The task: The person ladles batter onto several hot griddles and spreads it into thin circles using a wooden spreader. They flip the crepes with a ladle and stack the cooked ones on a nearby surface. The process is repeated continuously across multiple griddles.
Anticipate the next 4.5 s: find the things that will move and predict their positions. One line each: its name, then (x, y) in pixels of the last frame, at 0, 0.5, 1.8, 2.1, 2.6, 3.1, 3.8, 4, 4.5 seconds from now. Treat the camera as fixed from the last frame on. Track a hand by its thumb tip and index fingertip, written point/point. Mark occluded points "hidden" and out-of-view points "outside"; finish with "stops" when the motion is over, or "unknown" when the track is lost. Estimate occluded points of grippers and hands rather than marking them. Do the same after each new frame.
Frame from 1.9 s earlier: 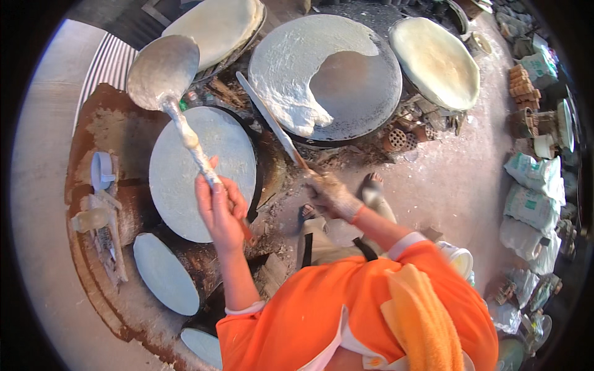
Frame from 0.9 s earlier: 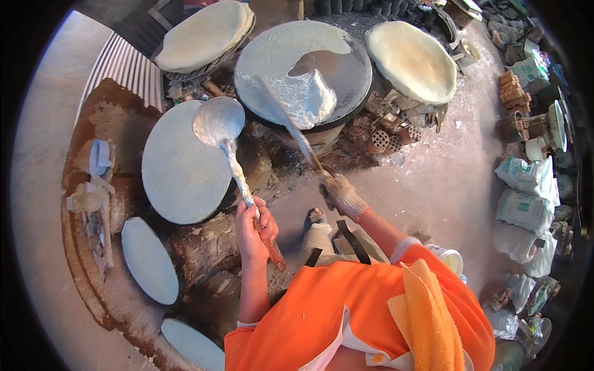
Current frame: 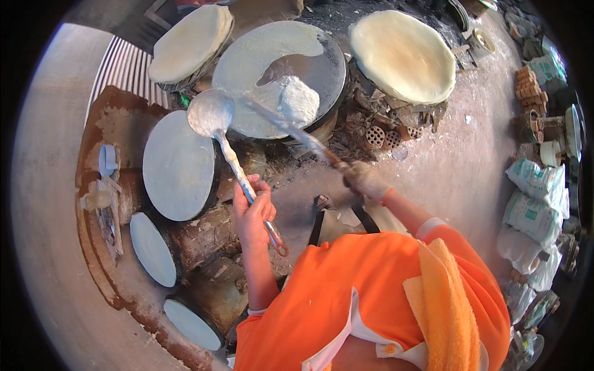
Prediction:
metal ladle: (232, 160) (257, 135) (246, 135) (260, 134) (259, 143) (241, 124) (234, 137) (241, 121) (247, 226)
long wooden-handled spreader: (304, 139) (346, 102) (309, 101) (320, 86) (321, 86) (336, 104) (329, 98) (288, 146) (302, 137)
left hand: (266, 192)/(255, 177) (290, 172)/(278, 158) (254, 162)/(262, 155) (268, 162)/(276, 150) (266, 165)/(270, 154) (250, 138)/(251, 135) (230, 161)/(243, 153) (233, 144)/(250, 135) (263, 247)/(271, 252)
right hand: (342, 163)/(347, 180) (376, 124)/(378, 136) (338, 134)/(332, 117) (346, 117)/(339, 103) (340, 110)/(332, 94) (355, 132)/(350, 121) (342, 128)/(337, 115) (327, 165)/(318, 150) (328, 160)/(322, 148)

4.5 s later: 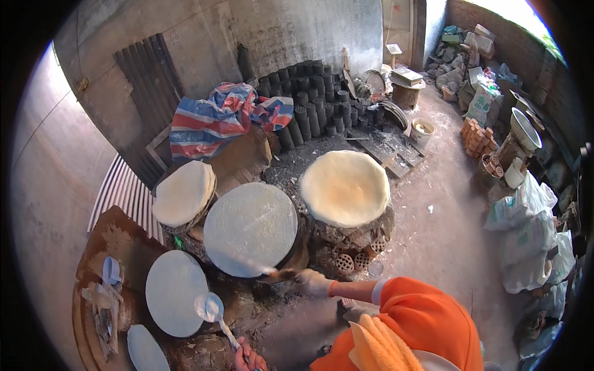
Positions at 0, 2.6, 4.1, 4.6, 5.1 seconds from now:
metal ladle: (226, 330) hidden outside (221, 336) (194, 359)
long wooden-handled spreader: (265, 269) outside outside (228, 355) outside
thin round crepe: hidden hidden (305, 198) (333, 185) (336, 189)
right hand: (288, 283)/(282, 276) outside (327, 191)/(326, 187) (327, 206)/(327, 203) (285, 284)/(284, 271)

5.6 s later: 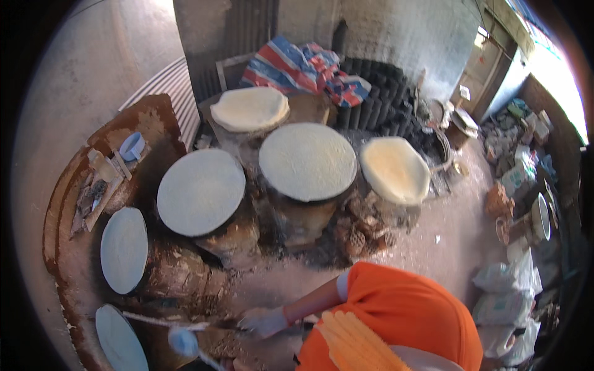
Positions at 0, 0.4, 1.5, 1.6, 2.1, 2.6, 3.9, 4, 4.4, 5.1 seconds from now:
metal ladle: (204, 357) outside outside outside outside hidden outside outside outside outside
long wooden-handled spreader: (197, 326) (223, 364) outside outside outside hidden outside outside outside outside
left hand: (221, 349)/(219, 342) outside/(239, 366) outside outside outside unknown
right hand: (246, 336)/(239, 334) (243, 365)/(249, 360) outside outside outside unknown

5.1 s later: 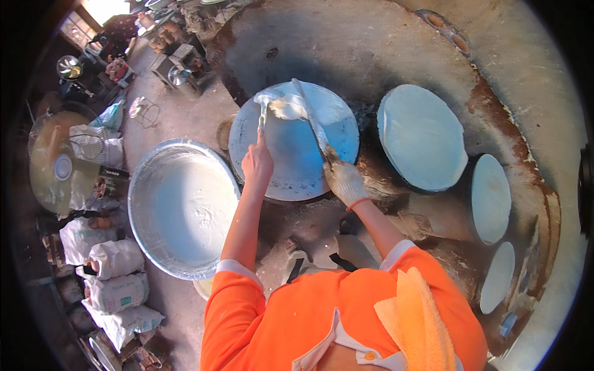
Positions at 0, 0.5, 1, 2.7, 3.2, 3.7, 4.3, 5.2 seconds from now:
metal ladle: (262, 125) (231, 140) (226, 181) hidden hidden outside (229, 237) (213, 213)
long wooden-handled spreader: (317, 132) (319, 122) (293, 156) (310, 212) (297, 200) (304, 197) (311, 201) (314, 165)
left hand: (261, 150)/(258, 128) (241, 161)/(235, 145) (228, 213)/(224, 188) unknown
right hand: (329, 166)/(330, 150) (332, 152)/(328, 140) (310, 168)/(304, 158) (321, 232)/(315, 238) (315, 238)/(308, 238) (326, 233)/(328, 241) (331, 219)/(333, 224) (314, 205)/(323, 187)

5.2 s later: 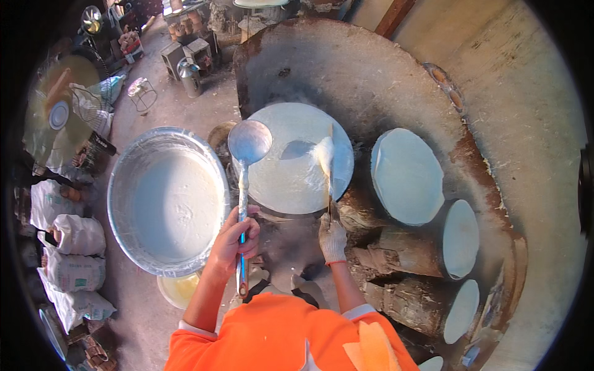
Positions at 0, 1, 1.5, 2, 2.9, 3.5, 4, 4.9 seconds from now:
metal ladle: (243, 197) (253, 137) (244, 197) (152, 229) (306, 191) (366, 189) (363, 165) (369, 176)
long wooden-handled spreader: (329, 181) (316, 187) (316, 208) (291, 203) (298, 211) (366, 213) (363, 192) (370, 198)
thin round crepe: (407, 176) (407, 176) (407, 176) (407, 176) (407, 176) (392, 175) (422, 171) (416, 166)
left hand: (246, 221)/(255, 209) (245, 147)/(252, 147) (249, 209)/(246, 210) (161, 248)/(157, 242) (313, 228)/(310, 210) (374, 221)/(370, 207) (369, 198)/(364, 186) (380, 205)/(375, 194)
right hand: (323, 216)/(332, 201) (326, 210)/(324, 216) (300, 235)/(300, 232) (305, 224)/(305, 208) (375, 218)/(389, 206) (423, 199)/(421, 198) (441, 192)/(439, 190) (450, 196)/(443, 191)

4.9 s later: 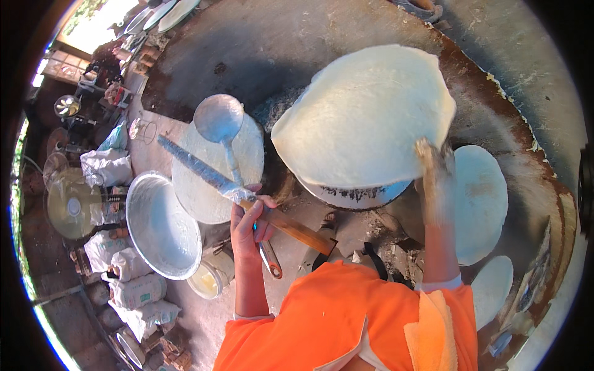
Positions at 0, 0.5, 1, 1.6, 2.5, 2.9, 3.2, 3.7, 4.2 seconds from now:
metal ladle: (236, 173) (309, 159) (425, 185) (450, 191) (506, 252) (502, 246) (478, 237) (485, 229) (500, 310)
long wooden-handled spreader: (243, 198) (304, 191) (409, 217) (434, 209) (491, 270) (490, 263) (465, 254) (472, 240) (485, 318)
thin round crepe: (364, 119) (435, 163) (464, 189) (513, 236) (487, 289) (474, 281) (495, 290) (474, 350) outside
thin round crepe: (477, 204) (477, 204) (455, 195) (501, 230) hidden hidden hidden hidden hidden
left hand: (259, 203)/(258, 187) (308, 195)/(315, 179) (411, 224)/(415, 206) (433, 222)/(437, 207) (488, 280)/(489, 267) (484, 279)/(486, 267) (466, 262)/(467, 254) (472, 247)/(472, 239) (486, 319)/(489, 314)
right hand: (428, 154)/(420, 146) (477, 218)/(475, 210) (490, 224)/(494, 224) (506, 298)/(510, 286) (496, 303)/(507, 304) (505, 278)/(507, 279) (519, 289)/(522, 288) outside outside

